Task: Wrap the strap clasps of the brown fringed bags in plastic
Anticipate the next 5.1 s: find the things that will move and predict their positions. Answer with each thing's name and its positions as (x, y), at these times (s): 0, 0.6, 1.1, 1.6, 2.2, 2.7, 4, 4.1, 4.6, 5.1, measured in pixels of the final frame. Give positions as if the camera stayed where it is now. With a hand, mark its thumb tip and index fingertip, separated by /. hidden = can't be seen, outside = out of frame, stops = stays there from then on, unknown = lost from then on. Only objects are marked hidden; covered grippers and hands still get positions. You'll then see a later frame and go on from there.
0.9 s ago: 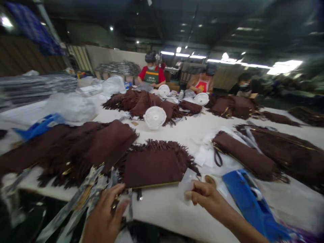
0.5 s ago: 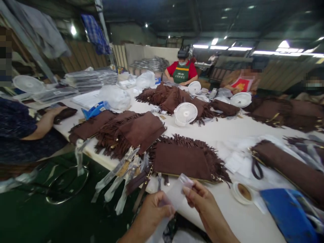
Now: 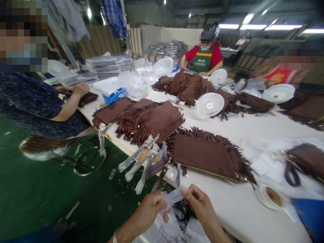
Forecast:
clear plastic sleeve: (173, 198) (156, 204) (151, 216) (137, 225) (139, 207) (136, 209) (143, 203) (145, 201) (152, 197) (158, 193)
left hand: (170, 203)/(169, 216) (143, 215)/(137, 232) (129, 233)/outside unknown
right hand: (184, 190)/(189, 200) (174, 190)/(177, 202) (176, 193)/(177, 199) (157, 203)/(162, 212) (151, 186)/(153, 185) (151, 183)/(151, 185) (155, 181)/(154, 187) (156, 181)/(154, 187) (156, 185)/(156, 194) (167, 177)/(165, 182)

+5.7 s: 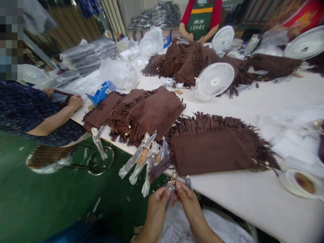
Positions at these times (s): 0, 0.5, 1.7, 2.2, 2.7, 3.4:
clear plastic sleeve: (170, 196) (172, 194) (175, 190) (174, 186) (177, 189) (172, 194)
left hand: (170, 188)/(174, 191) (169, 187)/(172, 195) (173, 177)/(175, 186) (172, 176)/(174, 183) (174, 174)/(176, 184) (174, 189)/(175, 193)
right hand: (177, 186)/(171, 184) (181, 189)/(176, 178) (182, 188)/(172, 176) (182, 186)/(175, 173) (183, 182)/(176, 175) (181, 179)/(176, 176)

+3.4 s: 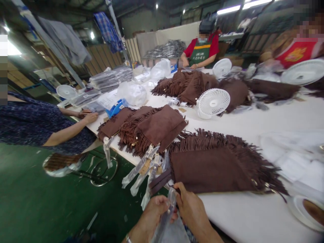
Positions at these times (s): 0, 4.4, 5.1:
clear plastic sleeve: (170, 206) (172, 213) (169, 218)
brown fringed bag: (215, 169) (213, 172) (208, 169)
left hand: (172, 200)/(173, 206) (177, 210)/(173, 208) (172, 211)/(170, 207)
right hand: (179, 193)/(175, 190) outside (177, 208)/(171, 211)

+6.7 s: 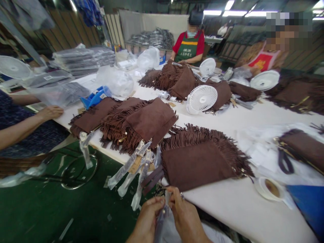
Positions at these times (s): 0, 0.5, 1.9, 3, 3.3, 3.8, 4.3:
clear plastic sleeve: (164, 213) (165, 211) (171, 204) (167, 215) (169, 215) (167, 216) (169, 209)
left hand: (166, 200)/(166, 200) (168, 201)/(167, 202) (171, 204)/(170, 203) (166, 205)/(169, 205) (169, 208)/(173, 209) (169, 205)/(168, 208) (172, 207)/(168, 209)
right hand: (176, 207)/(168, 193) (175, 205)/(174, 197) (172, 198)/(173, 210) (174, 203)/(173, 208) (176, 202)/(173, 209) (172, 201)/(166, 205) (175, 194)/(174, 211)

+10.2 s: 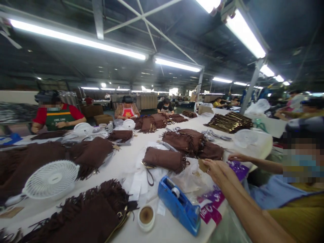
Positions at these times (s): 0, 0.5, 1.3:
brown paper hang tag: (196, 171) (185, 177) (131, 223)

